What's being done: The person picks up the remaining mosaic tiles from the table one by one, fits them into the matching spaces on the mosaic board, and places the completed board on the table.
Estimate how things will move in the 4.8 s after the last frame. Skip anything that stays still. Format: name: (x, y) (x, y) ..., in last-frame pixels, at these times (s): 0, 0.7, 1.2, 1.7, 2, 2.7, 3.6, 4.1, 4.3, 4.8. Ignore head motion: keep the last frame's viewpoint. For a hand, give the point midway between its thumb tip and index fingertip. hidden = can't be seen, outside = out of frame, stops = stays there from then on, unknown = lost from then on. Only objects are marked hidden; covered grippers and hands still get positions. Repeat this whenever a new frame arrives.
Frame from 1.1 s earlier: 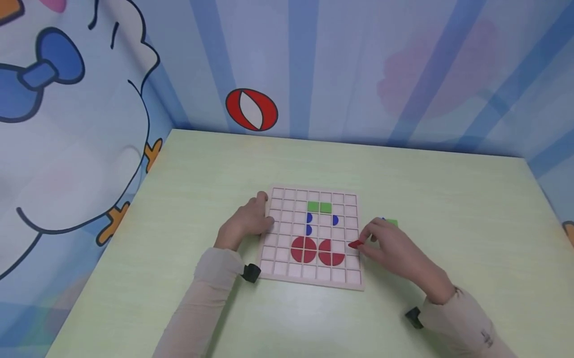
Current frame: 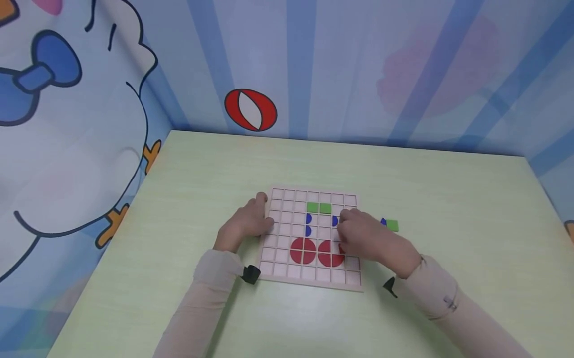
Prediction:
right hand: (336, 241) (328, 240) (332, 241) (331, 242) (331, 242) (343, 231) (376, 221) (374, 221) stops

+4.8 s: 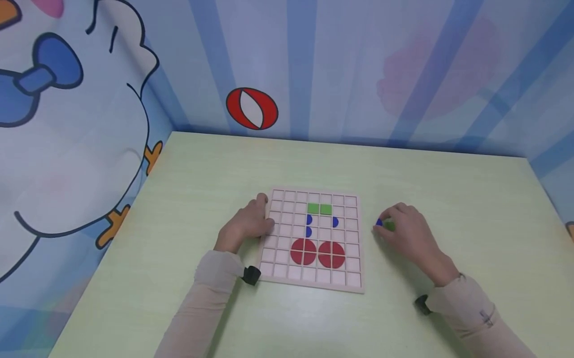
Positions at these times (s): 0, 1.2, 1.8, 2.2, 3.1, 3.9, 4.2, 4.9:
blue semicircle tile: (379, 222) (357, 225) (341, 230) (337, 232) stops
right hand: (371, 222) (350, 223) (334, 229) (330, 230) (329, 229) (333, 230) (345, 224) (377, 219)

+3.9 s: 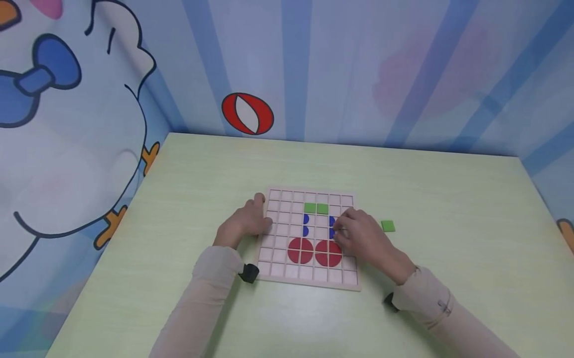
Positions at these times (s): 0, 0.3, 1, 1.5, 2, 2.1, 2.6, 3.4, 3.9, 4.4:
green square tile: (387, 226) (388, 225) (388, 224) (389, 224) (389, 225) (389, 225) (389, 225) (387, 227) (385, 228) (372, 218)
right hand: (330, 229) (342, 223) (373, 218) (379, 219) (379, 220) (379, 220) (380, 221) (383, 224) (381, 226) (369, 216)

